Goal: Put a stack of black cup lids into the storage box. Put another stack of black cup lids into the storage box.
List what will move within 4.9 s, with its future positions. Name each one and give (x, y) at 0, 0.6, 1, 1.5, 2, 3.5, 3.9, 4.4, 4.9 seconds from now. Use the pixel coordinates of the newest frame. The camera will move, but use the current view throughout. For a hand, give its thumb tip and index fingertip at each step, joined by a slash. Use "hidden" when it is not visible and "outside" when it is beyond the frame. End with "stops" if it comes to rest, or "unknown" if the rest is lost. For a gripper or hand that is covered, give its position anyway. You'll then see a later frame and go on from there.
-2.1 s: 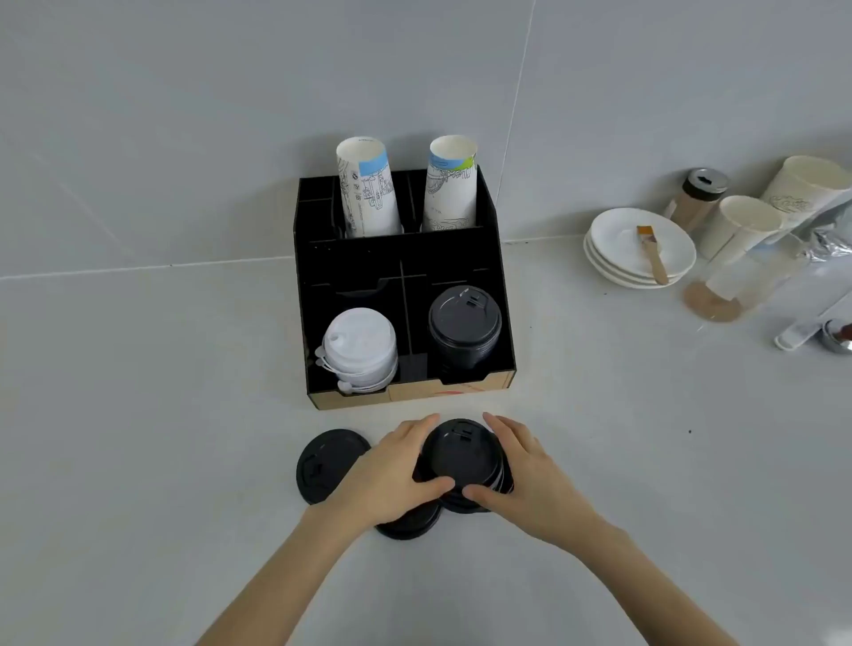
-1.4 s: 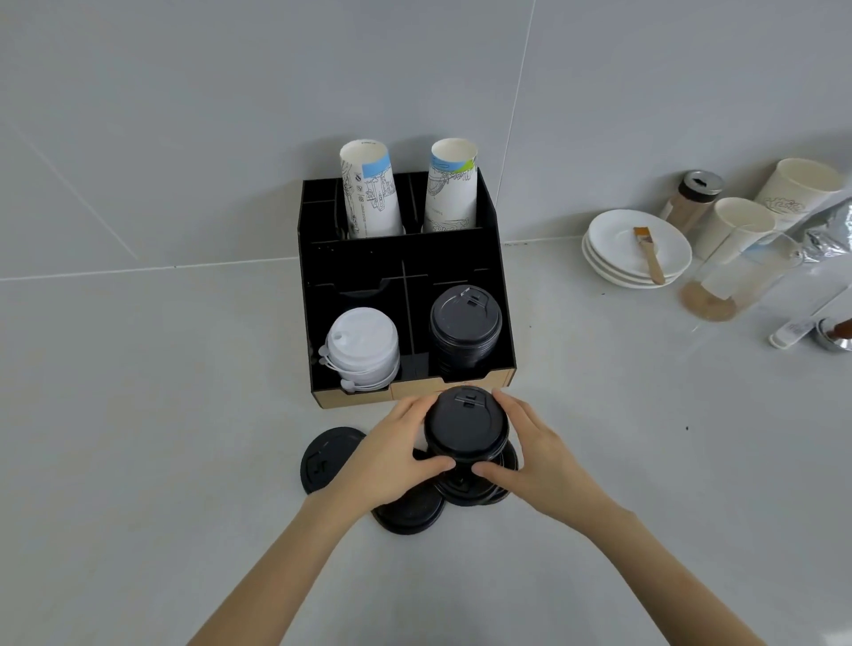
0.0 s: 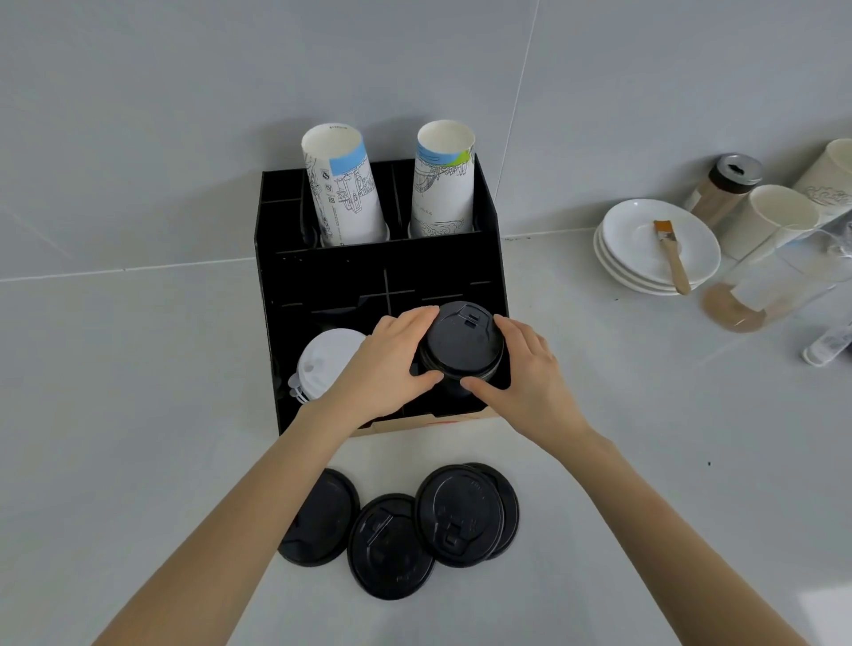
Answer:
stack of black cup lids: (459, 514) (459, 514) (459, 514) (460, 507) (458, 491) (474, 334) (466, 336) (465, 330) (466, 337)
left hand: (444, 368)/(438, 299) (430, 390)/(421, 318) (426, 474)/(423, 405) (448, 543)/(443, 458) (459, 532)/(442, 441) (483, 376)/(429, 309) (489, 360)/(423, 302) (481, 356)/(420, 306) (472, 369)/(426, 316)
right hand: (462, 376)/(493, 311) (477, 394)/(506, 320) (483, 490)/(501, 418) (475, 535)/(488, 469) (477, 505)/(484, 450) (484, 310)/(464, 285) (460, 310)/(431, 297) (458, 305)/(441, 288) (491, 343)/(487, 302)

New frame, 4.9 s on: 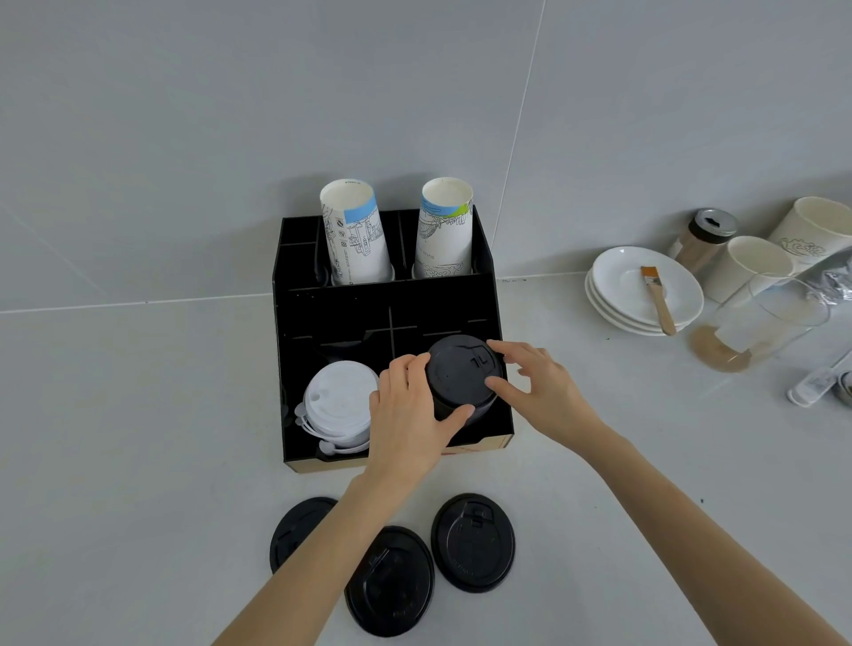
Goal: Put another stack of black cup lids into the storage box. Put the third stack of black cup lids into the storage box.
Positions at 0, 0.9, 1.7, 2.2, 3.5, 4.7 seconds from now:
stack of black cup lids: (473, 542) (473, 542) (473, 536) (477, 536) (470, 365) (461, 365)
left hand: (468, 401)/(426, 350) (449, 411)/(410, 366) (465, 573)/(456, 493) (465, 562)/(461, 491) (456, 392)/(453, 337) (451, 383)/(443, 330)
right hand: (487, 376)/(483, 339) (496, 379)/(496, 339) (481, 572)/(494, 495) (482, 577)/(496, 497) (461, 396)/(489, 349) (459, 394)/(481, 354)

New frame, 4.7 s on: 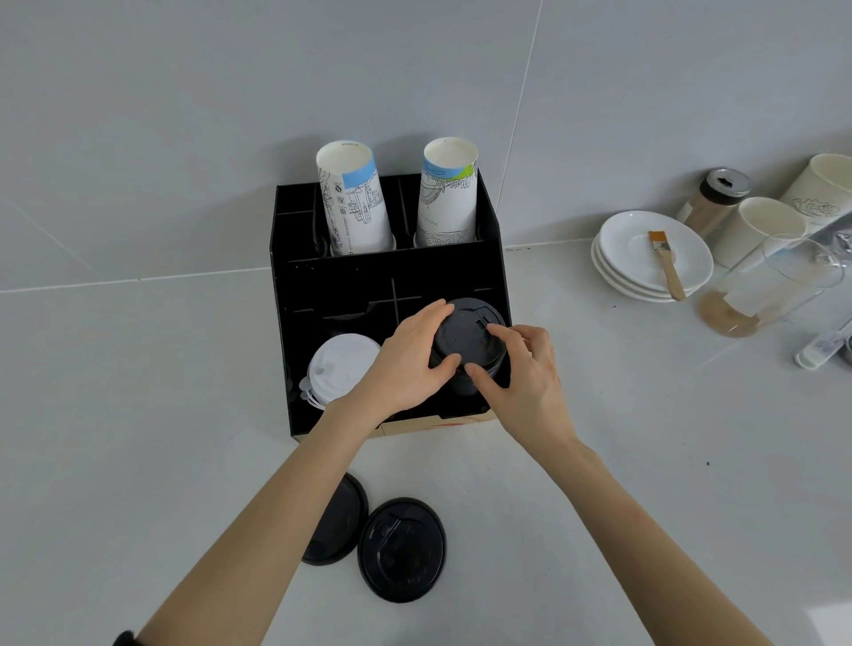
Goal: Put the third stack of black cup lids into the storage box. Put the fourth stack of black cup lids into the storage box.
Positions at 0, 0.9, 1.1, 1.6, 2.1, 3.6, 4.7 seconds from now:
stack of black cup lids: (402, 549) (402, 549) (402, 549) (403, 549) (409, 556) (468, 349) (471, 332)
left hand: (460, 353)/(450, 299) (382, 462)/(381, 407) (373, 522)/(364, 460) (387, 588)/(363, 512) (405, 592)/(379, 513) (465, 381)/(435, 298) (468, 355)/(454, 296)
right hand: (468, 363)/(489, 323) (448, 463)/(456, 409) (428, 513)/(433, 453) (416, 546)/(417, 492) (421, 547)/(419, 501) (497, 356)/(507, 323) (471, 362)/(501, 320)

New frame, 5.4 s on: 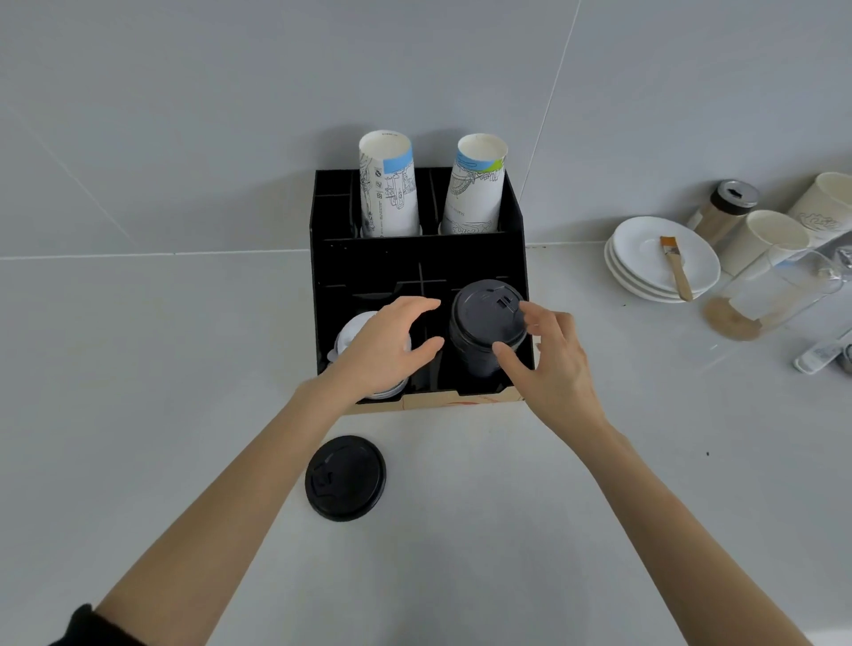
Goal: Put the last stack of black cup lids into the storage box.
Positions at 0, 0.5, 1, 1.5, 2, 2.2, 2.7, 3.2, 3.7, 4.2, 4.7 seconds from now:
stack of black cup lids: (345, 477) (345, 477) (344, 478) (348, 479) (362, 454) (367, 437) (404, 398) (469, 350) (496, 312) stops
left hand: (437, 334)/(435, 294) (333, 401)/(338, 362) (322, 491)/(308, 440) (346, 509)/(316, 443) (347, 487)/(322, 424) (343, 469)/(329, 414) (405, 441)/(375, 357) (480, 387)/(443, 289) (495, 342)/(483, 260) (489, 335)/(487, 267) (488, 332)/(488, 267)
right hand: (494, 345)/(514, 303) (395, 415)/(394, 373) (355, 476)/(349, 429) (358, 472)/(351, 432) (378, 428)/(377, 414) (386, 411)/(387, 402) (431, 390)/(437, 364) (493, 353)/(504, 316) (501, 340)/(529, 285) (499, 335)/(526, 294) (492, 336)/(526, 293)

